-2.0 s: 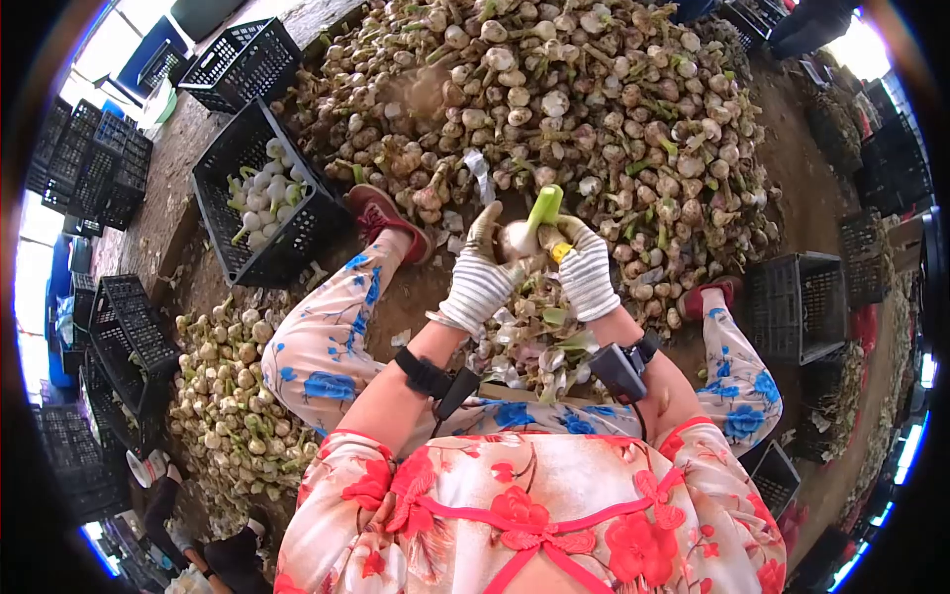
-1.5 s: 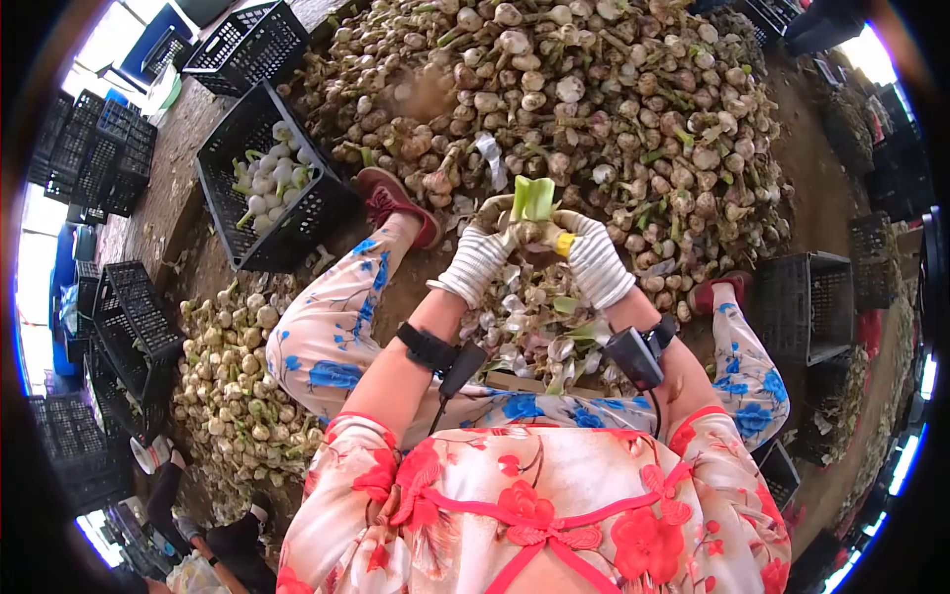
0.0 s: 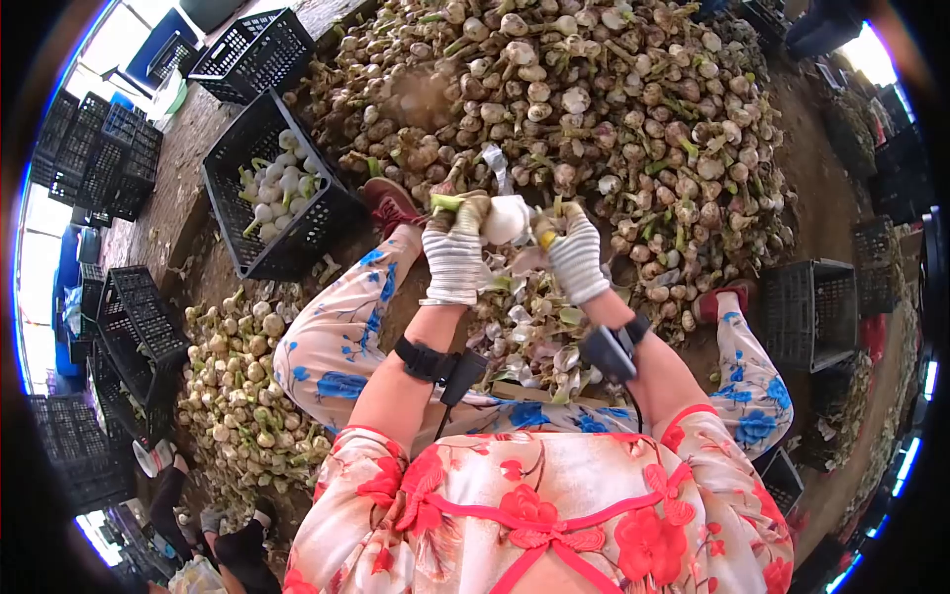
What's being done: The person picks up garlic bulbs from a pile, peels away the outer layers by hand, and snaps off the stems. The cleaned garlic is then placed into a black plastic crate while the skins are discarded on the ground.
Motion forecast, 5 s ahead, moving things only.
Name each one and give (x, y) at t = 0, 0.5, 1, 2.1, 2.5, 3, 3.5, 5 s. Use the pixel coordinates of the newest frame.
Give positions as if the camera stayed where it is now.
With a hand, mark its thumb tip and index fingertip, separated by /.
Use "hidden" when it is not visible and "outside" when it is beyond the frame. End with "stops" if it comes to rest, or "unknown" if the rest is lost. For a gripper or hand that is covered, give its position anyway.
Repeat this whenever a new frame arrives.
garlic bulb with green stem: hidden hidden hidden (563, 170) (531, 182) (534, 220) (537, 247) (525, 249)
left hand: (478, 199)/(483, 197) (495, 209)/(496, 195) (466, 208)/(485, 201) (475, 197)/(485, 204) (531, 225)/(502, 194) (541, 231)/(531, 206) (526, 223)/(550, 241) (532, 269)/(531, 226)
right hand: (535, 221)/(543, 216) (531, 234)/(543, 219) (523, 250)/(530, 239) (553, 184)/(567, 164) (527, 182)/(533, 180) (558, 201)/(546, 210) (566, 245)/(561, 236) (553, 236)/(546, 230)

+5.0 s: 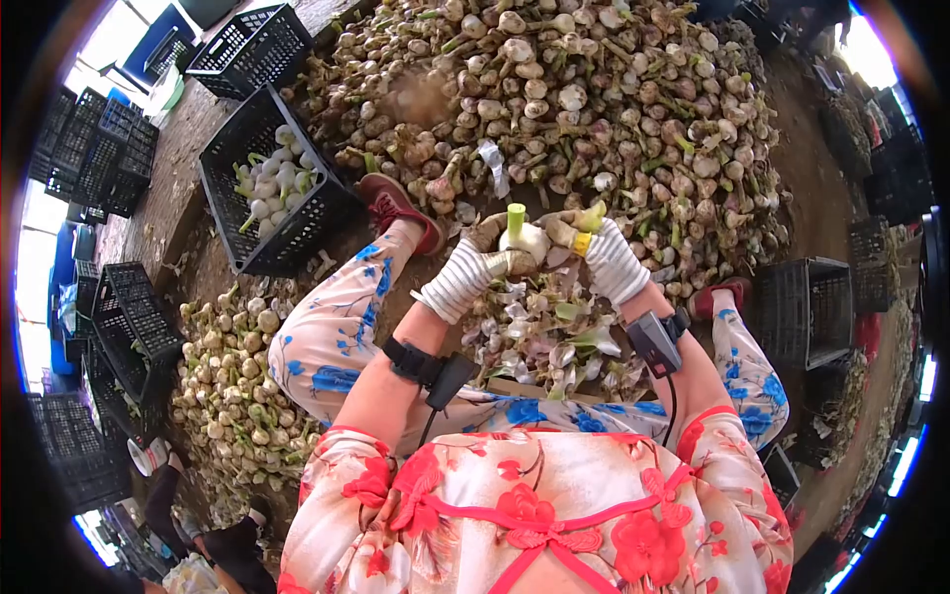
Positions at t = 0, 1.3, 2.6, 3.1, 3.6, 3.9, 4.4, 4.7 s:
garlic bulb with green stem: (522, 242) (362, 171) hidden hidden hidden hidden hidden hidden
garlic bulb with green stem: hidden hidden (521, 230) (536, 234) (547, 249) (539, 245) (547, 252) (536, 234)
left hand: (530, 261)/(528, 219) (334, 180)/(363, 165) (529, 231)/(523, 204) (515, 217)/(539, 218) (559, 269)/(545, 221) (539, 246)/(545, 224) (527, 236)/(554, 238) (549, 247)/(533, 207)
right hand: (550, 229)/(544, 223) (542, 300)/(547, 297) (547, 224)/(523, 224) (563, 296)/(564, 281) (571, 227)/(558, 231) stops

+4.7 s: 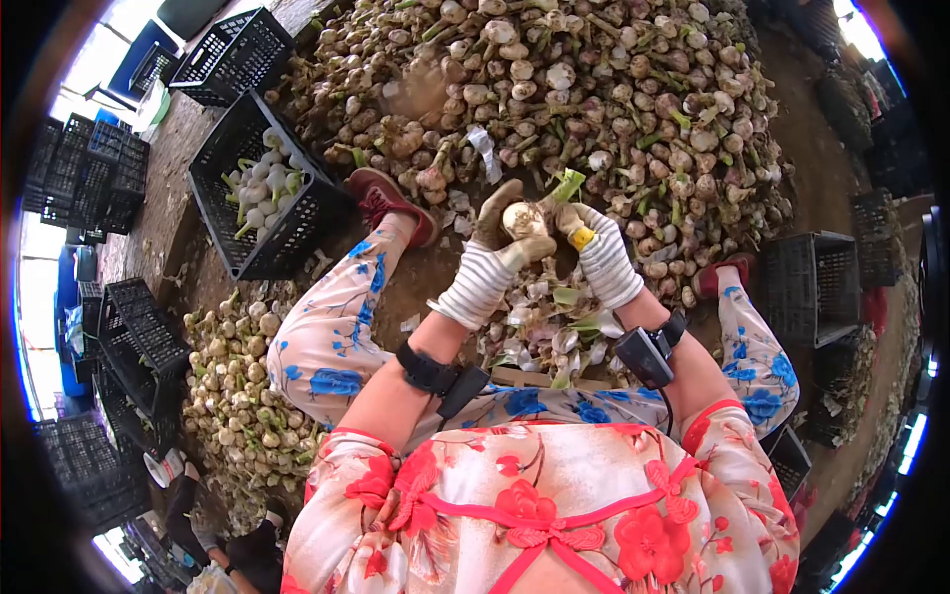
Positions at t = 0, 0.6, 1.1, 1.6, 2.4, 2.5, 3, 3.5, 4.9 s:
garlic bulb with green stem: (524, 221) (518, 229) (526, 233) (523, 233) (478, 205) (486, 210) (488, 228) (489, 231) (469, 227)
left hand: (537, 236)/(520, 193) (533, 242)/(520, 195) (509, 206)/(542, 213) (509, 216)/(517, 204) (440, 181)/(464, 180) (448, 185)/(471, 185) (477, 197)/(490, 191) (494, 207)/(503, 198) (438, 190)/(456, 199)
right hand: (561, 217)/(550, 213) (547, 216)/(537, 216) (547, 224)/(536, 215) (555, 222)/(545, 218) (554, 285)/(550, 268) (535, 265)/(526, 252) (519, 222)/(521, 224) (510, 227)/(516, 234) (489, 251)/(492, 241)

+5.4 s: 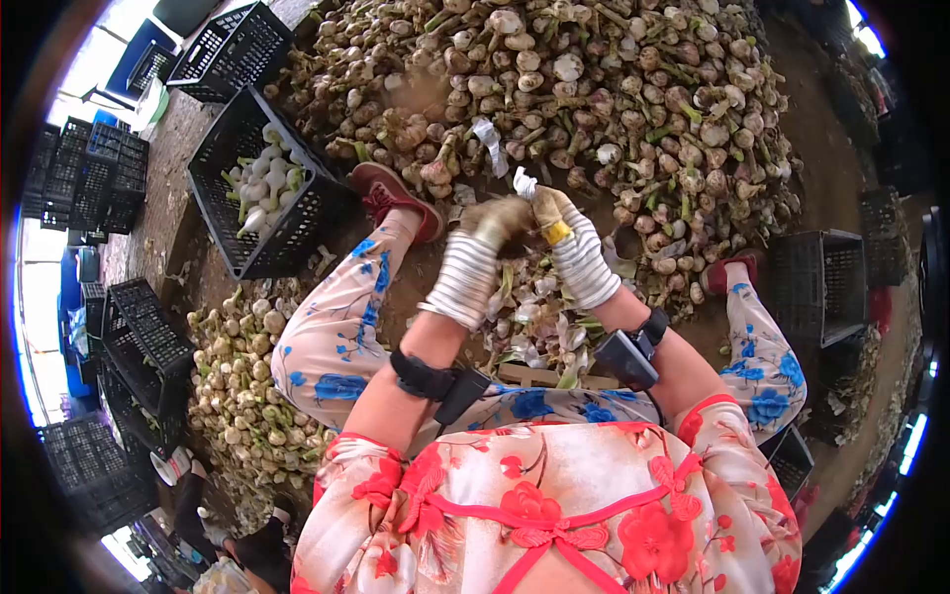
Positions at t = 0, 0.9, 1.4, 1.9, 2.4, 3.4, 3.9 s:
garlic bulb with green stem: hidden hidden (625, 202) (560, 217) (546, 235) (523, 232) (519, 226)
left hand: (510, 214)/(521, 209) (530, 254)/(525, 246) (539, 280)/(531, 263) (568, 220)/(558, 193) (530, 219)/(549, 207) (508, 216)/(534, 208) (535, 238)/(526, 202)
right hand: (541, 205)/(532, 187) (577, 199)/(566, 204) (625, 229)/(615, 219) (575, 200)/(566, 204) (566, 217)/(556, 220) (554, 226)/(546, 215) (571, 211)/(560, 209)

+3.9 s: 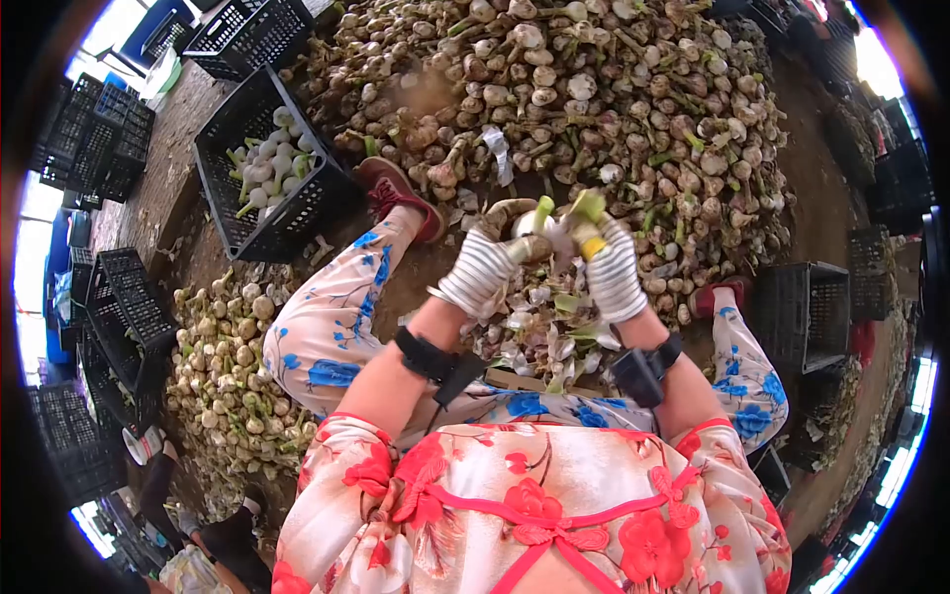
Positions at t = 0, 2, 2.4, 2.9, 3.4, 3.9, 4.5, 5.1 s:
garlic bulb with green stem: hidden hidden hidden (547, 197) (559, 238) (543, 229) (533, 218) (537, 231)
left hand: (546, 241)/(538, 208) (367, 116)/(385, 111) (478, 158)/(489, 160) (553, 197)/(548, 172) (548, 220)/(558, 212) (532, 197)/(553, 205) (540, 235)/(529, 200) (540, 240)/(543, 212)
right hand: (580, 221)/(569, 218) (603, 255)/(609, 256) (636, 239)/(634, 225) (603, 181)/(595, 180) (583, 225)/(573, 225) (573, 218)/(568, 212) (559, 214)/(557, 211) (561, 225)/(562, 226)

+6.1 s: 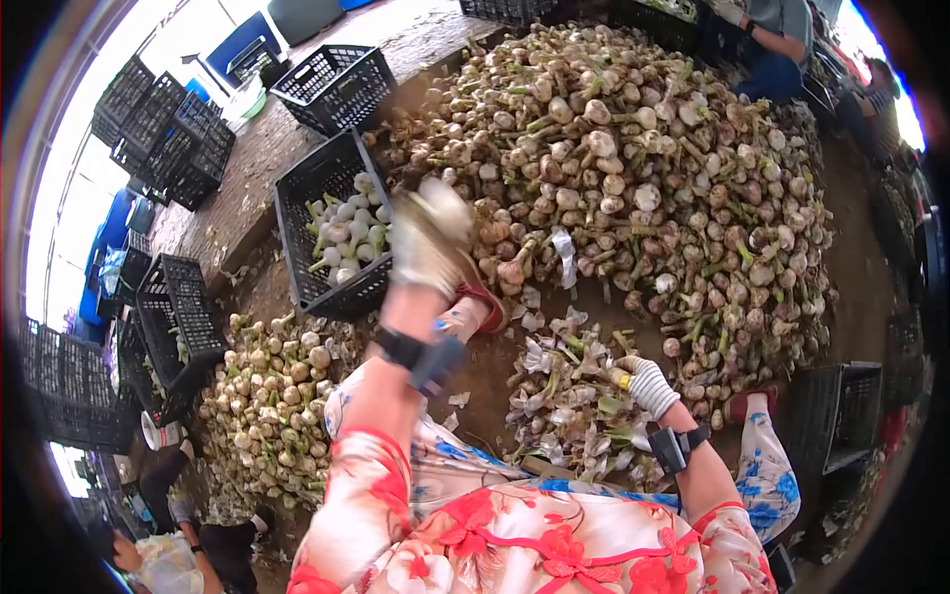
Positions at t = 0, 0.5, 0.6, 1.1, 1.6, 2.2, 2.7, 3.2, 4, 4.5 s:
small garlic bulb with short stem: hidden hidden hidden (642, 310) (609, 351) (605, 341) (599, 333) (592, 331) (593, 341) (571, 323)
left hand: (430, 217)/(447, 215) (485, 238)/(500, 236) (525, 258)/(535, 261) (640, 317)/(631, 295) (602, 323)/(620, 324) (593, 323)/(605, 336) (593, 326)/(603, 310) (591, 347)/(600, 315) (589, 343)/(592, 317) (548, 309)/(566, 299)
right hand: (611, 374)/(614, 367) (667, 353)/(675, 343) (693, 319)/(707, 302) (659, 298)/(650, 298) (635, 335)/(622, 334) (624, 344)/(622, 335) (623, 350)/(618, 337) (627, 334)/(623, 321) (605, 348)/(604, 341) (596, 377)/(600, 346)

